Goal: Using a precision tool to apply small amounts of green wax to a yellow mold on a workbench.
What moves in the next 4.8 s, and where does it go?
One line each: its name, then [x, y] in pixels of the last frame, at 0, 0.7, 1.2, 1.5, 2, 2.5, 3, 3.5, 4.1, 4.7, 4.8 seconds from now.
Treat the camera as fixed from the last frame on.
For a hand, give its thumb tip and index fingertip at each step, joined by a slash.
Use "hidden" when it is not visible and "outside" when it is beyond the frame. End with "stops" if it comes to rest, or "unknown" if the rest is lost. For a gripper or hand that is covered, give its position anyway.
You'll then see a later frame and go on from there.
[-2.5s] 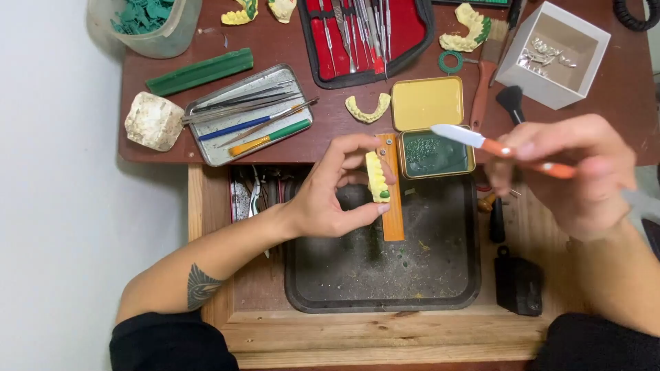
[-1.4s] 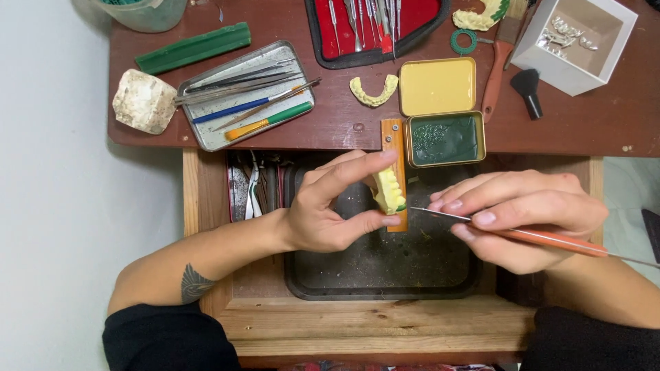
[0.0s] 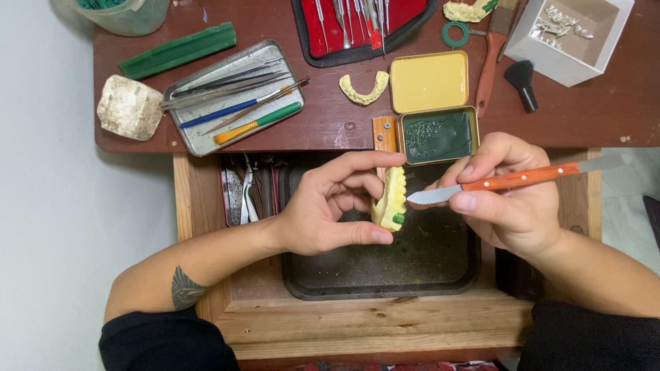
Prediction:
yellow dental mold with green wax spot: [391, 199] [389, 203] [391, 206] [391, 206] [393, 213] [387, 215] [384, 217] [381, 219] [380, 216] stops
orange-handled wax knife: [519, 179] [534, 270] [535, 273] [530, 284] [521, 291] [555, 254] [539, 225] [530, 223] stops
left hand: [388, 241]/[397, 159] [391, 243]/[391, 162] [393, 245]/[397, 165] [395, 241]/[397, 166] [393, 250]/[399, 174] [395, 249]/[383, 189] [401, 240]/[369, 209] [403, 238]/[368, 212] [402, 234]/[364, 210] [402, 234]/[367, 213] [401, 235]/[364, 206]
right hand: [454, 201]/[471, 181] [440, 242]/[456, 240] [439, 251]/[451, 246] [436, 255]/[447, 249] [440, 270]/[451, 252] [453, 240]/[475, 237] [445, 224]/[467, 218] [438, 220]/[460, 218] [439, 214]/[459, 214] [434, 221]/[456, 221] [438, 219]/[457, 215]

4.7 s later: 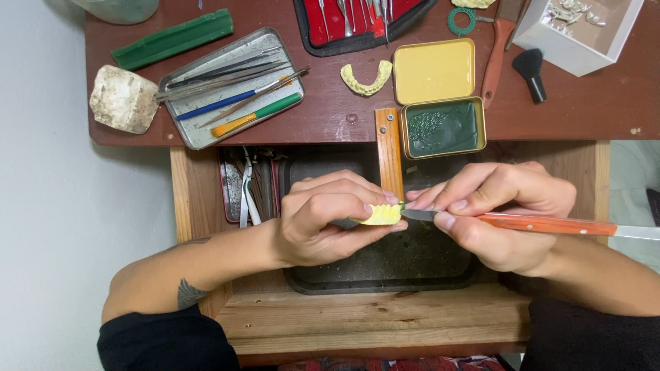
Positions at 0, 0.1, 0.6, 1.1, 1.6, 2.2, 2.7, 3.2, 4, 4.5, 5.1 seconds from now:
yellow dental mold with green wax spot: [383, 214] [382, 210] [388, 204] [390, 206] [377, 176] [343, 121] [348, 112] hidden hidden hidden hidden
orange-handled wax knife: [536, 224] [538, 222] [547, 275] [545, 276] [543, 147] [326, 15] outside [295, 24] outside outside outside
left hand: [406, 230]/[370, 209] [405, 231]/[366, 202] [391, 237]/[382, 170] [395, 238]/[387, 175] [382, 187]/[389, 149] [355, 113]/[344, 99] [354, 108]/[345, 86] [352, 110]/[342, 94] stops
right hand: [439, 216]/[462, 217] [443, 215]/[464, 211] [443, 252]/[458, 246] [439, 247]/[454, 246] [445, 114]/[468, 106] [378, 16]/[370, 29] [334, 13]/[335, 18] [304, 3]/outside outside outside [342, 4]/outside

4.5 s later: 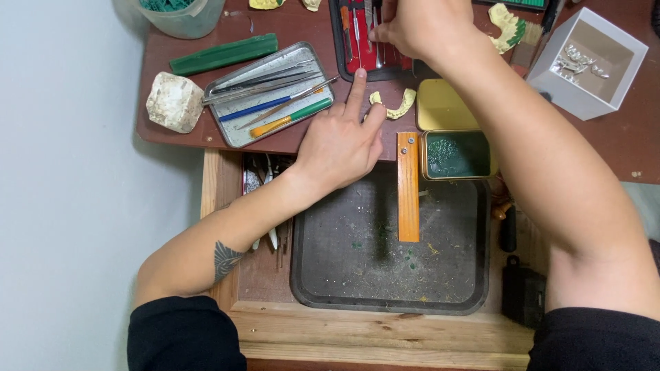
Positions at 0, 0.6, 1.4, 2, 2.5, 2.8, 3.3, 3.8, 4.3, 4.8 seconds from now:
yellow dental mold with green wax spot: hidden hidden hidden hidden [366, 138] [371, 152] [394, 181] [394, 188] [401, 194] [404, 204]
silver double-ended wax carver: hidden hidden [384, 50] [395, 75] [572, 116] [573, 148] [550, 214] [531, 237] [537, 281] [544, 278]
left hand: [375, 132]/[370, 119] [376, 130]/[369, 121] [376, 131]/[371, 117] [378, 131]/[369, 118] [378, 135]/[377, 120] [389, 160]/[390, 133] [394, 188]/[420, 146] [400, 214]/[396, 172] [397, 218]/[403, 161] [402, 228]/[407, 171]
right hand: [372, 35]/[391, 29] [374, 41]/[387, 29] [373, 43]/[386, 38] [376, 81]/[393, 65] outside/[659, 141] [576, 183]/[571, 164] [469, 199]/[480, 174] [454, 215]/[471, 204] [451, 242]/[465, 240] [462, 243]/[480, 249]

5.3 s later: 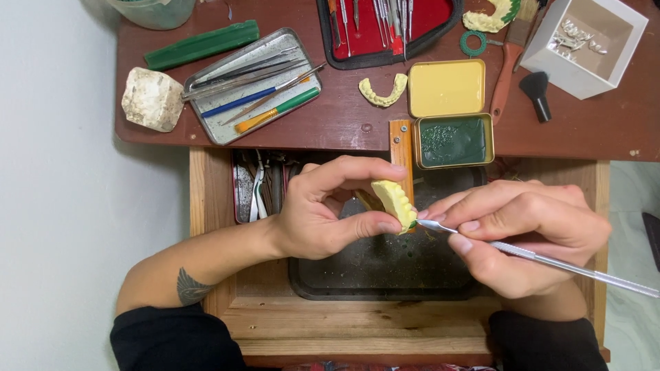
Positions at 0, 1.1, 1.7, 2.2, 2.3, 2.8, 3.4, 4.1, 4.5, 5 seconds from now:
silver double-ended wax carver: [541, 259] [542, 267] [545, 269] [547, 263] [546, 261] [544, 270] [540, 277] [536, 282] [536, 282] [534, 287]
left hand: [396, 231]/[398, 173] [394, 234]/[390, 180] [395, 232]/[386, 181] [392, 233]/[384, 180] [393, 234]/[381, 182] [395, 238]/[380, 190] [393, 231]/[387, 176] [398, 227]/[396, 174] stops
right hand: [451, 231]/[471, 238] [449, 235]/[475, 245] [447, 233]/[469, 240] [450, 231]/[471, 237] [450, 230]/[471, 236] [445, 235]/[468, 241] [451, 241]/[468, 248] [433, 240]/[456, 247] [435, 243]/[459, 250] [438, 248]/[459, 248]

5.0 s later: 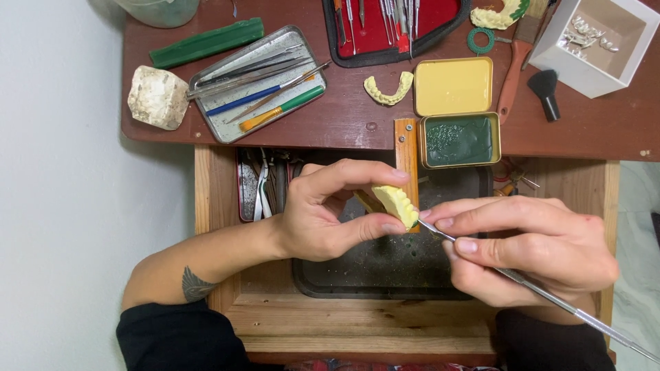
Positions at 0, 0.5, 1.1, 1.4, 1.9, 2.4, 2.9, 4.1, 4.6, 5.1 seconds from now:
silver double-ended wax carver: [538, 291] [537, 290] [539, 288] [537, 289] [539, 287] [540, 282] [540, 283] [545, 281] [547, 271] [546, 274]
left hand: [400, 229]/[399, 176] [399, 230]/[398, 177] [399, 232]/[397, 178] [400, 229]/[397, 178] [400, 232]/[397, 178] [403, 224]/[406, 171] [404, 225]/[408, 175] [400, 228]/[410, 174] [400, 227]/[419, 173] [400, 226]/[418, 172]
right hand: [441, 249]/[462, 250] [440, 253]/[459, 253] [443, 245]/[462, 255] [442, 247]/[463, 251] [439, 242]/[462, 252] [448, 234]/[467, 247] [440, 235]/[464, 247] [448, 236]/[467, 249] [449, 245]/[471, 251] [445, 240]/[468, 248]

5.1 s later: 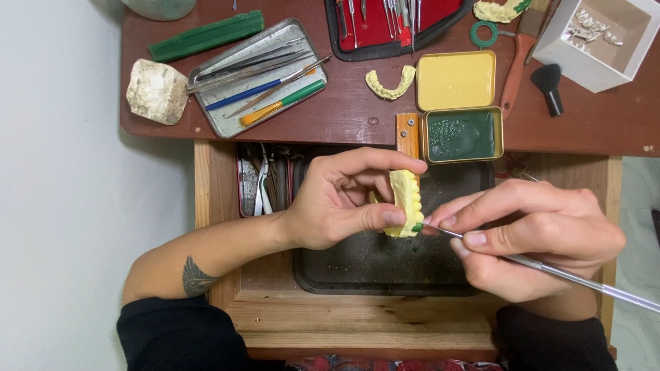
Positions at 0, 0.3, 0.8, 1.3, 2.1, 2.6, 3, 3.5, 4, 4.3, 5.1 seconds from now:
yellow dental mold with green wax spot: [406, 203] [407, 206] [406, 205] [407, 207] [406, 210] [405, 213] [406, 215] [400, 220] [399, 219] [397, 216] [399, 213]
silver double-ended wax carver: [550, 269] [549, 260] [547, 258] [548, 264] [550, 255] [549, 260] [546, 269] [546, 265] [545, 263] [546, 264] [543, 271]
left hand: [403, 221]/[421, 166] [403, 224]/[420, 169] [402, 223]/[420, 167] [401, 227]/[421, 171] [402, 231]/[420, 174] [400, 236]/[415, 179] [401, 238]/[418, 180] [403, 248]/[403, 195] [404, 247]/[394, 198] [403, 242]/[394, 193] [403, 230]/[402, 181]
right hand: [447, 234]/[471, 243] [450, 236]/[476, 242] [448, 237]/[474, 240] [457, 246]/[478, 248] [451, 245]/[477, 248] [455, 240]/[482, 248] [443, 249]/[471, 252] [453, 250]/[475, 248] [446, 246]/[473, 243] [445, 244]/[472, 244] [441, 240]/[466, 253]

